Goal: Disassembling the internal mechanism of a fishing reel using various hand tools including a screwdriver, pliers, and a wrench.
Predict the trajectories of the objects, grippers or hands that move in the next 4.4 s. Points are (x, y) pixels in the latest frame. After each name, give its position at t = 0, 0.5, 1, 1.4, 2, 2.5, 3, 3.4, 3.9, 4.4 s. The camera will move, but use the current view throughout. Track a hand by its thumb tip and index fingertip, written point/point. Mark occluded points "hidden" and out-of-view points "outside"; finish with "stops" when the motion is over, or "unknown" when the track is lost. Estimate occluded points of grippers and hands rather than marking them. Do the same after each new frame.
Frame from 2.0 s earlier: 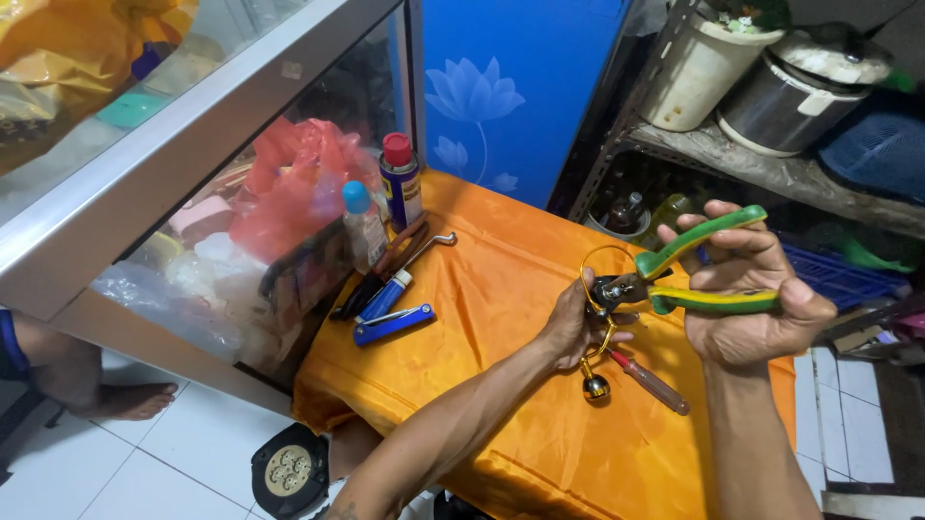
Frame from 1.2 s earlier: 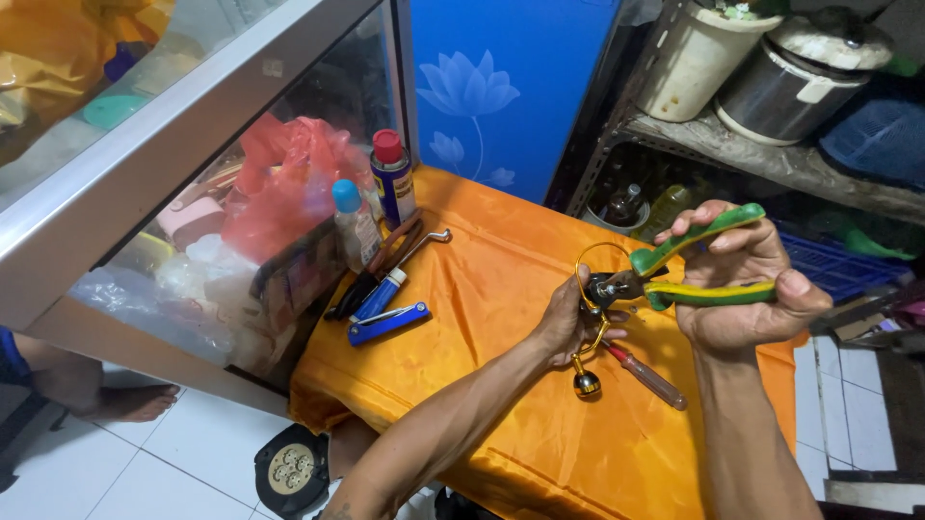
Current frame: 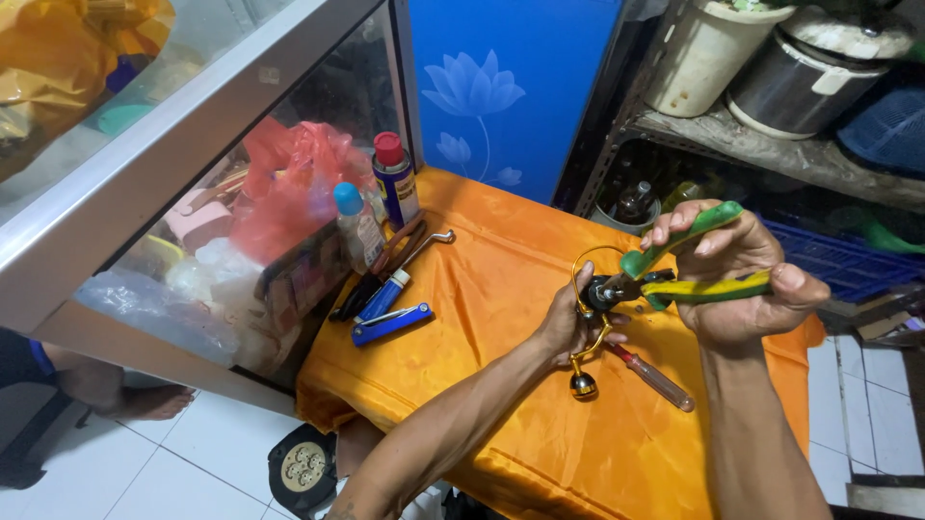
green and yellow pliers: (666, 274) (657, 272) (657, 275) (660, 274) (682, 272) (684, 272) (682, 266) (684, 268) (689, 269) (678, 273)
left hand: (591, 265)/(628, 281) (587, 265)/(623, 273) (590, 269)/(621, 278) (589, 269)/(622, 277) (587, 266)/(624, 277) (588, 268)/(628, 282) (593, 268)/(629, 280) (602, 279)/(626, 285) (602, 285)/(635, 286) (596, 277)/(624, 285)
right hand: (784, 272)/(704, 255) (764, 284)/(692, 244) (769, 288)/(689, 253) (766, 287)/(688, 253) (819, 288)/(758, 236) (831, 288)/(783, 242) (830, 266)/(769, 221) (853, 255)/(767, 221) (851, 259)/(782, 219) (825, 263)/(767, 227)

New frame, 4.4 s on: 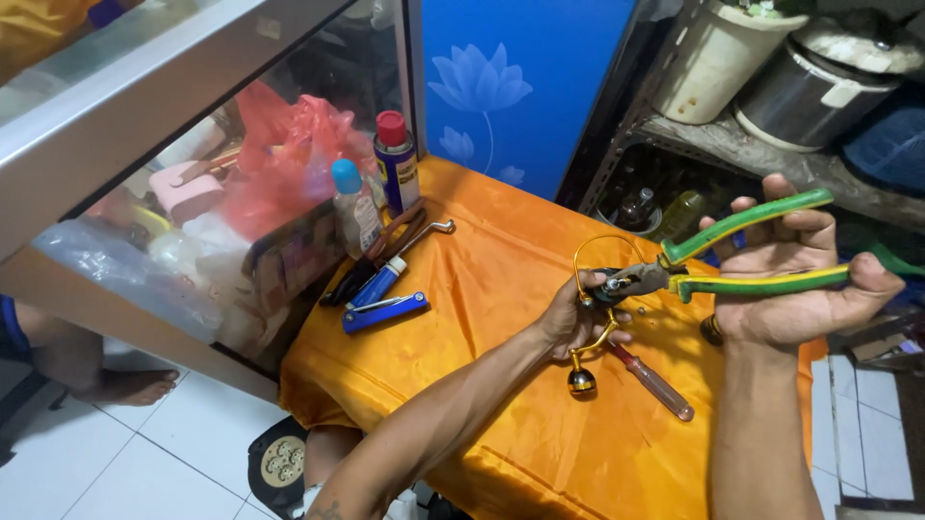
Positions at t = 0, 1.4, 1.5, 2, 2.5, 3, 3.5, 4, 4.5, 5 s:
green and yellow pliers: (695, 267) (722, 499) (719, 495) (697, 488) (716, 480) (759, 425) (731, 370) (700, 360) (712, 374) (680, 385)
black and gold fishing reel: (604, 292) (615, 318) (614, 321) (614, 345) (608, 343) (607, 343) stops
left hand: (602, 275)/(629, 285) (609, 294)/(638, 322) (612, 292)/(636, 317) (599, 310)/(627, 336) (586, 303)/(624, 339) (584, 308)/(616, 334) (592, 314)/(616, 341) (597, 318)/(614, 339) (592, 312)/(614, 337) (585, 313)/(613, 342)
right hand: (857, 259)/(794, 220) outside/(825, 505) outside/(825, 500) outside/(740, 517) (729, 513)/(725, 510) (783, 491)/(785, 463) (785, 407)/(792, 406) (759, 388)/(754, 387) (747, 446)/(767, 420) (688, 447)/(718, 443)

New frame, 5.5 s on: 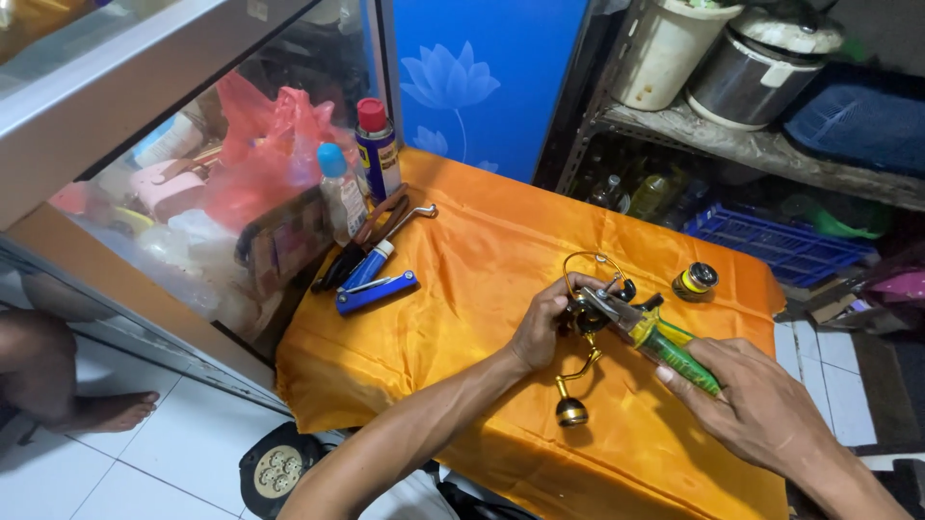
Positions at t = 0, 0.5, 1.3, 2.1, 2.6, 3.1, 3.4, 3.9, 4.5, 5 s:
green and yellow pliers: (650, 334) (650, 335) (653, 335) (706, 377) (703, 385) (700, 386) (698, 386) (704, 388) (692, 380) (681, 332)
left hand: (568, 295)/(603, 291) (611, 311)/(606, 300) (616, 328)/(612, 281) (577, 270)/(572, 274) (573, 266)/(570, 274) (574, 272)/(571, 283) (571, 272)/(573, 281) (573, 277)/(572, 281) (562, 282)/(576, 283) (571, 299)/(587, 298)
right hand: (666, 378)/(683, 374) (655, 380)/(685, 389) (663, 380)/(695, 388) (709, 417)/(709, 420) (706, 419)/(723, 403) (703, 425)/(704, 420) (700, 425)/(699, 421) (701, 423)/(702, 418) (693, 424)/(702, 400) (716, 390)/(736, 364)

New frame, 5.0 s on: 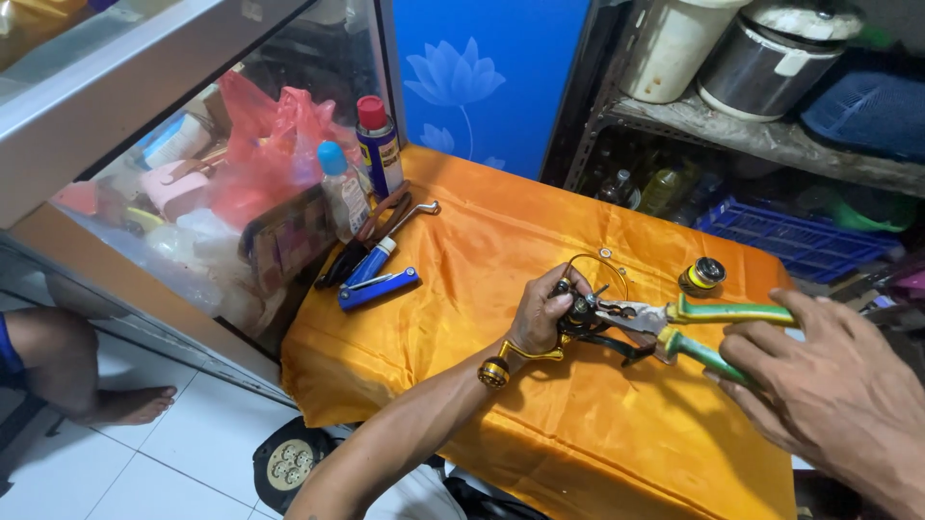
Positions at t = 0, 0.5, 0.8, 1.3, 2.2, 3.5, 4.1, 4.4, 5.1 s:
green and yellow pliers: (684, 328) (667, 309) (669, 312) (668, 315) (676, 317) (675, 324) (677, 332) (677, 334) (683, 345)
left hand: (571, 294)/(588, 294) (532, 308)/(583, 295) (543, 342)/(587, 299) (556, 345)/(585, 300) (558, 354)/(584, 304) (540, 273)/(593, 300) (549, 281)/(605, 306) (568, 306)/(609, 310) (619, 359)/(610, 319)
right hand: (719, 386)/(741, 360) (703, 360)/(726, 340) (706, 367)/(720, 345) (701, 373)/(718, 349) (720, 372)/(742, 352) (715, 379)/(727, 361) (708, 382)/(709, 355) (706, 384)/(706, 360) (723, 399)/(737, 377)

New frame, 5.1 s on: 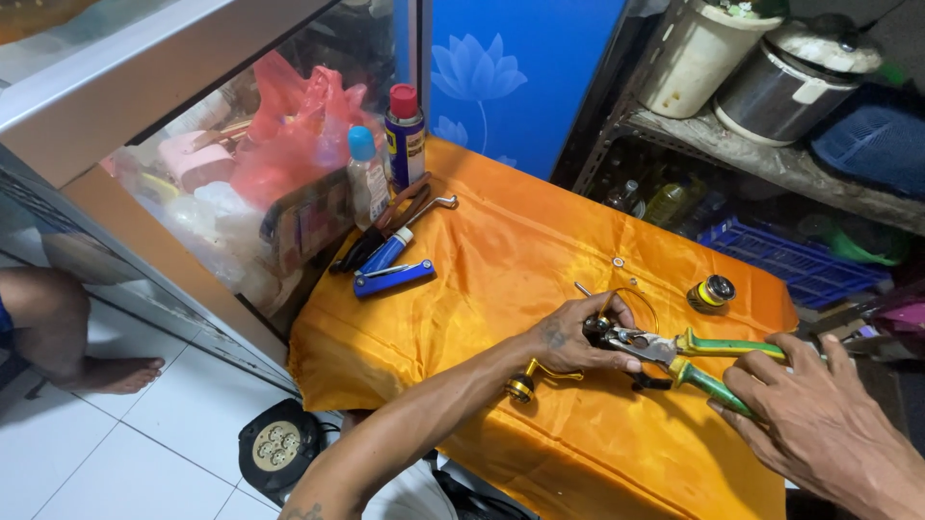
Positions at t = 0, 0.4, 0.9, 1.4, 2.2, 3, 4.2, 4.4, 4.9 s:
green and yellow pliers: (691, 358) (693, 363) (693, 365) (693, 364) (694, 364) (694, 358) (701, 322) stops
left hand: (633, 367)/(625, 328) (635, 369)/(630, 335) (634, 367)/(628, 334) (634, 367)/(628, 334) (636, 368)/(629, 333) (637, 363)/(637, 330) (635, 346)/(625, 320) stops
right hand: (727, 415)/(742, 394) (718, 421)/(744, 401) (728, 422)/(747, 404) (732, 423)/(750, 403) (730, 429)/(754, 410) (734, 413)/(753, 391) (873, 339)/(839, 270) (831, 320)/(817, 295) (829, 332)/(800, 314)

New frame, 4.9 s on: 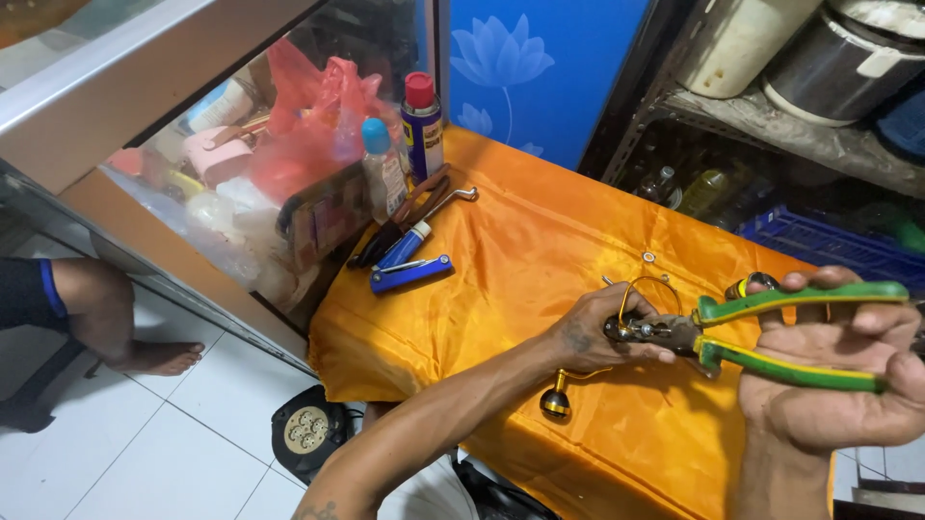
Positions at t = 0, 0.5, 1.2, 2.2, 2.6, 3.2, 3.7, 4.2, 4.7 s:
green and yellow pliers: (734, 332) (734, 326) (736, 333) (735, 327) (735, 325) (741, 329) (770, 340) (813, 374) (796, 362)
black and gold fishing reel: (623, 329) (622, 325) (620, 328) (623, 325) (623, 325) (622, 327) (629, 317) stops
red-handled screwdriver: (697, 361) (697, 361) hidden hidden hidden (669, 307) (699, 309) stops
left hand: (665, 359)/(652, 321) (662, 355)/(648, 316) (661, 358)/(650, 319) (665, 359)/(646, 316) (665, 355)/(645, 314) (669, 356)/(642, 323) (667, 357)/(650, 305) (661, 341)/(650, 301) (653, 335)/(635, 306)
right hand: (896, 353)/(860, 328) (895, 350)/(862, 314) (894, 359)/(851, 341) (888, 356)/(847, 321) (898, 359)/(849, 329) (894, 368)/(851, 336) outside/(902, 356) outside outside/(924, 380)

